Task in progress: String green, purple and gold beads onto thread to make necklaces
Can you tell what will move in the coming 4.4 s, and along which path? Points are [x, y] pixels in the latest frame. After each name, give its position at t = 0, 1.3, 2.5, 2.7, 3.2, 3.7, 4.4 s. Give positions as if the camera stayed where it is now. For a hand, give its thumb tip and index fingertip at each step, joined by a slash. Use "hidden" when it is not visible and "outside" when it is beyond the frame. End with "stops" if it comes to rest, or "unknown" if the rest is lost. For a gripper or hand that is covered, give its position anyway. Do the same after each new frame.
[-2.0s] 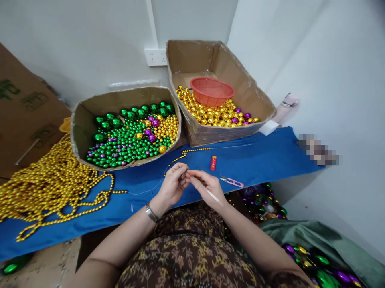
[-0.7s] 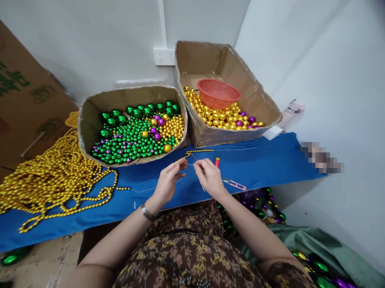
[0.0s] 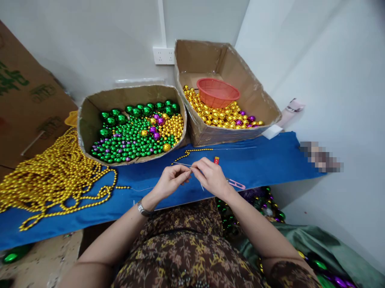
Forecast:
long beading needle: [188, 166] [224, 176] [223, 176] stops
right hand: [192, 168]/[190, 170] [203, 172]/[198, 166] stops

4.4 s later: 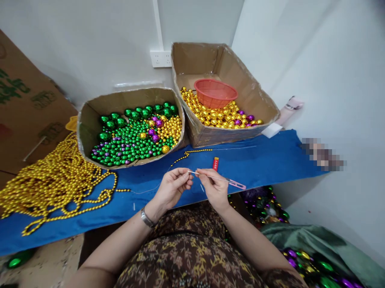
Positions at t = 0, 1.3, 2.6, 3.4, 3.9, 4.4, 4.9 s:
long beading needle: [219, 178] [242, 63] [183, 151] [174, 153] [172, 150] [171, 150] [168, 150]
short gold bead strand with thread: [190, 152] [224, 154] [204, 153] stops
left hand: [191, 175]/[189, 172] [190, 163]/[189, 167] [151, 148]/[153, 149] [157, 142]/[160, 141] [151, 135]/[157, 137] [152, 137]/[156, 138] [152, 138]/[152, 139]
right hand: [200, 175]/[196, 170] [237, 68]/[226, 85] [191, 157]/[189, 160] [185, 159]/[181, 160] [181, 156]/[177, 156] stops

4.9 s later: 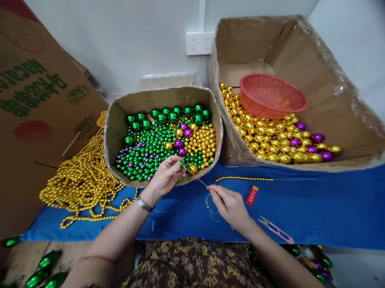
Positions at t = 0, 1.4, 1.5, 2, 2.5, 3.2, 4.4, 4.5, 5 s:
long beading needle: [197, 178] [205, 178] [209, 179] [206, 178] [201, 177] stops
small green bead: [181, 164] [189, 161] [206, 175] [214, 185] [209, 184] [208, 184] [212, 185] stops
medium gold bead: [193, 170] [193, 170] [193, 170] [184, 159] [187, 164] [188, 165] [205, 177] stops
left hand: [181, 164]/[180, 161] [188, 163]/[189, 161] [192, 166]/[193, 160] [181, 155]/[185, 151] [186, 164]/[187, 156] [187, 167]/[189, 158] [179, 166]/[181, 164] [178, 168]/[181, 166] [177, 173]/[180, 173]
right hand: [212, 191]/[205, 188] [216, 189]/[210, 184] [219, 188]/[213, 183] [219, 191]/[213, 187] [214, 190]/[209, 185] [215, 191]/[209, 185] [218, 189]/[213, 188] stops

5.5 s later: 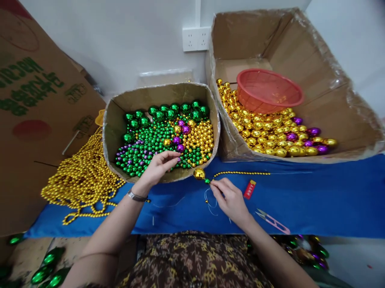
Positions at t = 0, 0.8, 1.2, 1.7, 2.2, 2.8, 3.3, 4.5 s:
long beading needle: [197, 173] [193, 173] [208, 190] [196, 175] [208, 171] [197, 166] [219, 166] [246, 174]
small green bead: [207, 181] [204, 182] [210, 192] [214, 206] stops
medium gold bead: [199, 174] [196, 176] [203, 189] [212, 200] stops
small purple bead: [180, 158] [181, 163] [198, 186] [208, 197] stops
large green bead: [196, 114] [196, 114] [196, 114] [196, 114] [199, 111] [175, 147] [188, 161] hidden
left hand: [179, 160]/[181, 156] [181, 162]/[181, 159] [194, 181]/[196, 181] [185, 135]/[192, 143] [204, 116]/[200, 106] [170, 142]/[172, 140] [184, 160]/[189, 147] [246, 257]/[250, 249]
right hand: [213, 187]/[208, 184] [211, 186]/[206, 184] [213, 193]/[210, 191] [206, 185]/[200, 185] [214, 183]/[207, 180] [212, 183]/[204, 177] [229, 180]/[221, 175] [264, 202]/[251, 195]

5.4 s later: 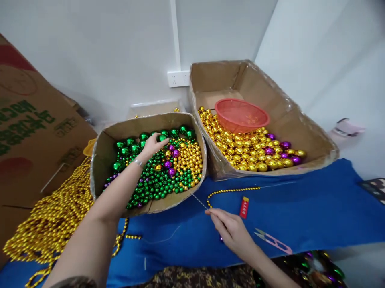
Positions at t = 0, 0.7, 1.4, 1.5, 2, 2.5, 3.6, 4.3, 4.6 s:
long beading needle: [199, 200] [192, 192] [195, 199] [195, 201] [196, 204] [196, 205] [192, 202] [197, 196] [198, 198]
large green bead: [162, 139] [167, 180] [169, 186] [175, 190] [181, 196] [180, 197] [167, 187] [170, 192] [170, 192]
left hand: [171, 140]/[164, 136] [165, 180]/[170, 165] [171, 192]/[173, 170] [178, 199]/[177, 175] [186, 204]/[181, 184] [184, 205]/[182, 183] [174, 192]/[167, 173] [179, 199]/[172, 178] [178, 198]/[173, 178]
right hand: [214, 215]/[204, 214] [207, 209]/[199, 203] [213, 211]/[206, 204] [211, 210]/[204, 205] [205, 214]/[198, 211] [205, 214]/[198, 211] [209, 215]/[200, 210] [215, 208]/[207, 201] [216, 209]/[208, 202]

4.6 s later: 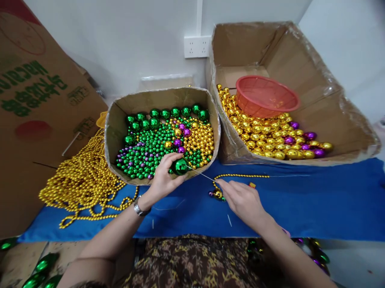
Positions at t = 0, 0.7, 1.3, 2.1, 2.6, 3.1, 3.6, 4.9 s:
long beading needle: [206, 176] [212, 169] [201, 178] [205, 183] [214, 182] [218, 182] [213, 184] [202, 175]
large green bead: [180, 166] [179, 159] [180, 159] [195, 173] [211, 177] [214, 175] [209, 178] [209, 193]
small gold bead: hidden hidden hidden hidden hidden [199, 151] [195, 159] hidden
left hand: [187, 173]/[184, 155] [186, 169]/[181, 148] [176, 156]/[179, 152] [196, 182]/[193, 163] [201, 150]/[202, 146] [199, 148]/[201, 147] [195, 158]/[193, 155] [189, 154]/[191, 155]
right hand: [224, 188]/[215, 181] [231, 178]/[221, 173] [217, 193]/[209, 188] [214, 192]/[206, 186] [220, 190]/[214, 186] [223, 189]/[217, 186] [220, 190]/[214, 189] [211, 186]/[205, 183]

